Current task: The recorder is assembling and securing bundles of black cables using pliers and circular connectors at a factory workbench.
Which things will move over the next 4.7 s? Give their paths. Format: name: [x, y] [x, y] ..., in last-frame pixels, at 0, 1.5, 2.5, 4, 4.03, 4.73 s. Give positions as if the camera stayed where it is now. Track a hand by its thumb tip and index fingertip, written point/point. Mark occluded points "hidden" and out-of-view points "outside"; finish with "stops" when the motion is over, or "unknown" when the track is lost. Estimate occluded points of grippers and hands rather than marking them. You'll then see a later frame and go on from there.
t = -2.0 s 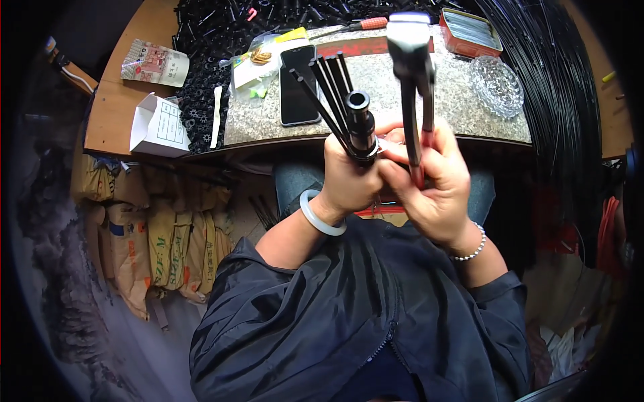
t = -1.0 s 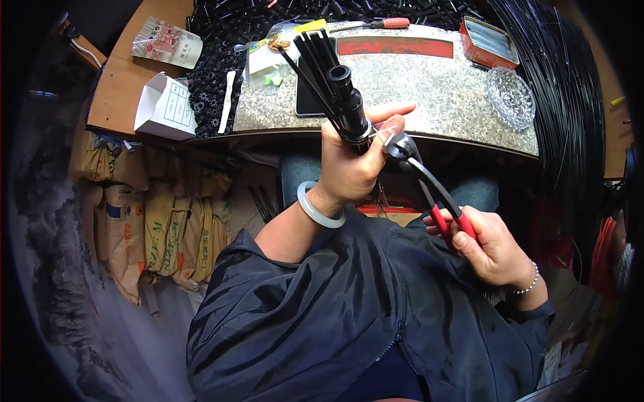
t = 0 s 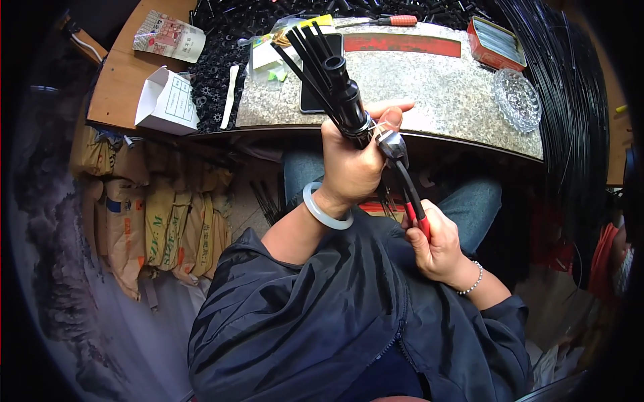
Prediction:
black rib bundle with tubular connector: [348, 115] [354, 117] [366, 120] [388, 130] [389, 130] [393, 128]
red-handled end-cutting pliers: [408, 189] [488, 132] [459, 172] [447, 211] [449, 212] [445, 188]
left hand: [402, 110]/[408, 104] [401, 118]/[406, 101] [406, 123]/[413, 107] [427, 141]/[435, 133] [429, 141]/[436, 133] [431, 133]/[443, 120]
right hand: [405, 231]/[408, 223] [456, 183]/[462, 163] [479, 201]/[499, 195] [456, 267]/[444, 239] [456, 277]/[440, 247] [456, 226]/[448, 182]

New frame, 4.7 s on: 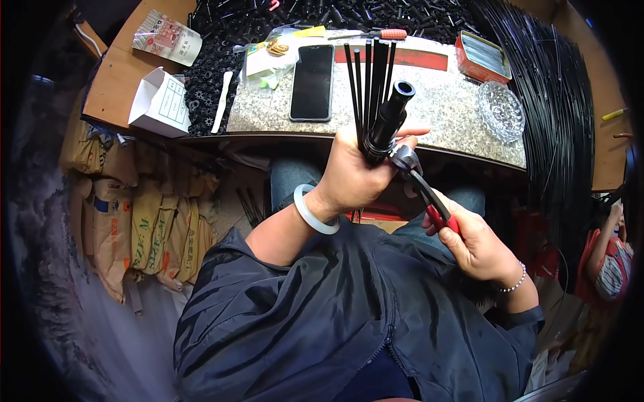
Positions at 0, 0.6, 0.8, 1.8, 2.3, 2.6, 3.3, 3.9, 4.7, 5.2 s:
black rib bundle with tubular connector: [377, 136] [376, 129] [376, 131] [355, 131] [373, 136] [377, 137] [378, 144] [385, 149] stops
red-handled end-cutting pliers: [427, 194] [427, 193] [429, 193] [492, 118] [496, 101] [494, 97] [534, 105] [484, 134] [441, 206] [441, 207]
left hand: [413, 141]/[425, 129] [406, 142]/[418, 134] [406, 141]/[416, 131] [397, 137]/[403, 122] [411, 143]/[418, 128] [413, 144]/[421, 129] [421, 151]/[426, 134] [429, 158]/[432, 148] [417, 159]/[417, 150] [417, 158]/[416, 152]
right hand: [438, 230]/[429, 188] [432, 218]/[416, 215] [439, 221]/[421, 198] [496, 136]/[501, 140] [503, 123]/[516, 121] [505, 118]/[513, 118] [504, 113]/[496, 122] [439, 152]/[432, 160] [444, 234]/[426, 204] [446, 234]/[431, 220]

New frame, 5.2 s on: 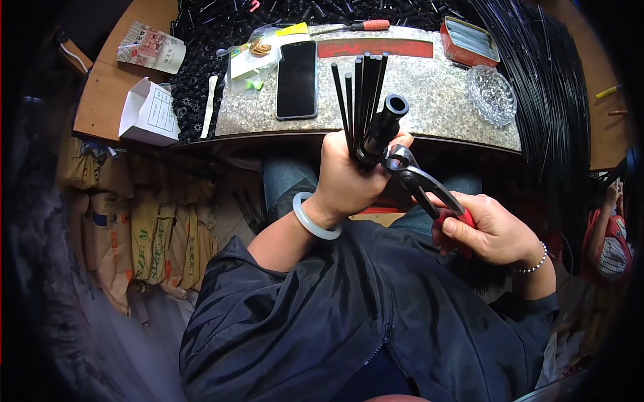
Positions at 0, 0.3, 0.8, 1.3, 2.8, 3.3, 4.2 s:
red-handled end-cutting pliers: [435, 197] [440, 200] [430, 201] [421, 201] [410, 230] [405, 230] [405, 226]
right hand: [442, 224]/[426, 211] [445, 226]/[423, 207] [429, 220]/[415, 221] [411, 216]/[419, 231] [388, 183]/[397, 152] [387, 178]/[395, 151] [384, 173]/[395, 149]

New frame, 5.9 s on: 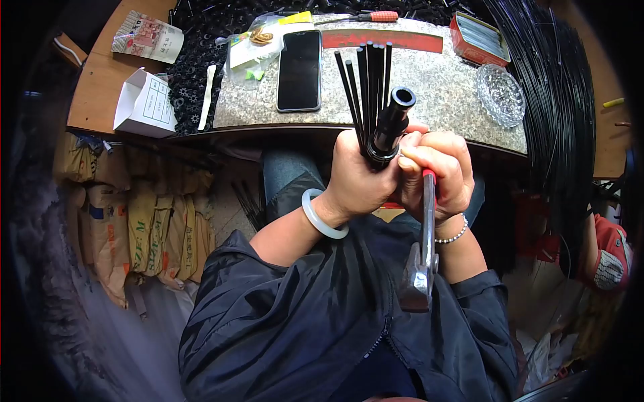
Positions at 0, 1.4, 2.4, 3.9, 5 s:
black rib bundle with tubular connector: [380, 141] [380, 143] [379, 145] [373, 145] [363, 136]
red-handled end-cutting pliers: [428, 221] [457, 197] [469, 122] [434, 204] [440, 189]
left hand: [421, 156]/[417, 130] [410, 145]/[413, 124] [417, 152]/[420, 146] [400, 146]/[397, 143] [400, 140]/[399, 135]
right hand: [390, 161]/[411, 147] [399, 155]/[414, 144] [427, 137]/[415, 150] [441, 224]/[415, 206] [424, 211]/[429, 217]

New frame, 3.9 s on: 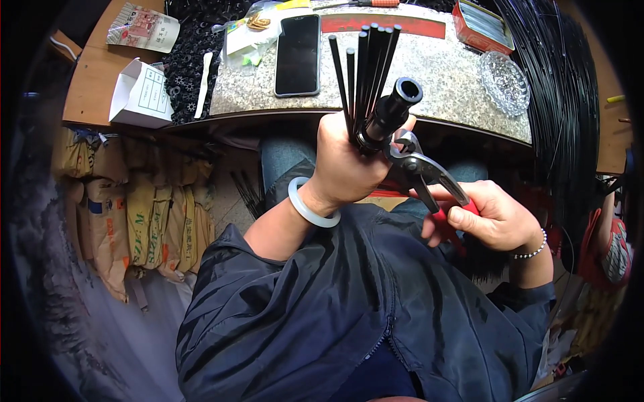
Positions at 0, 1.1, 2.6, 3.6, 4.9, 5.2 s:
black rib bundle with tubular connector: [375, 129] [365, 119] [371, 121] [367, 122] [338, 106] [340, 97]
red-handled end-cutting pliers: [439, 191] [445, 176] [419, 214] [411, 197] [424, 170] [425, 164]
left hand: [404, 130]/[400, 127] [404, 123]/[403, 119] [411, 122]/[417, 111] [410, 137]/[412, 115] [375, 105]/[387, 91] [381, 102]/[392, 92]
right hand: [447, 213]/[419, 193] [429, 199]/[434, 205] [392, 161]/[407, 131] [389, 152]/[402, 130] [432, 199]/[431, 198] [436, 197]/[435, 196]

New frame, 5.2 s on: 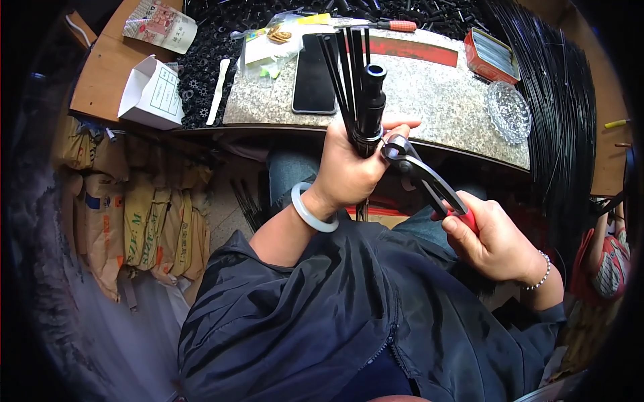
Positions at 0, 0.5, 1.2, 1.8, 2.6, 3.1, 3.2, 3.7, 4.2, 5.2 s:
black rib bundle with tubular connector: [365, 123] [373, 127] [376, 135] [367, 127] [353, 127] [372, 132] [370, 132] [369, 130] [355, 141] [359, 130]
red-handled end-cutting pliers: [437, 191] [447, 197] [462, 196] [454, 195] [503, 147] [475, 209] [477, 211] [474, 214] [479, 128] [470, 140]
left hand: [404, 131]/[413, 123] [399, 144]/[417, 121] [409, 141]/[417, 130] [410, 135]/[416, 123] [404, 136]/[408, 117] [416, 140]/[423, 119] [416, 139]/[423, 120] [410, 137]/[417, 132] [407, 145]/[412, 135] [412, 135]/[417, 124]
right hand: [445, 222]/[443, 220] [454, 226]/[440, 206] [468, 225]/[457, 202] [450, 221]/[437, 202] [470, 169]/[461, 165] [455, 234]/[438, 199] [455, 234]/[439, 201] [456, 242]/[443, 215] [460, 145]/[473, 125] [513, 116]/[519, 119]

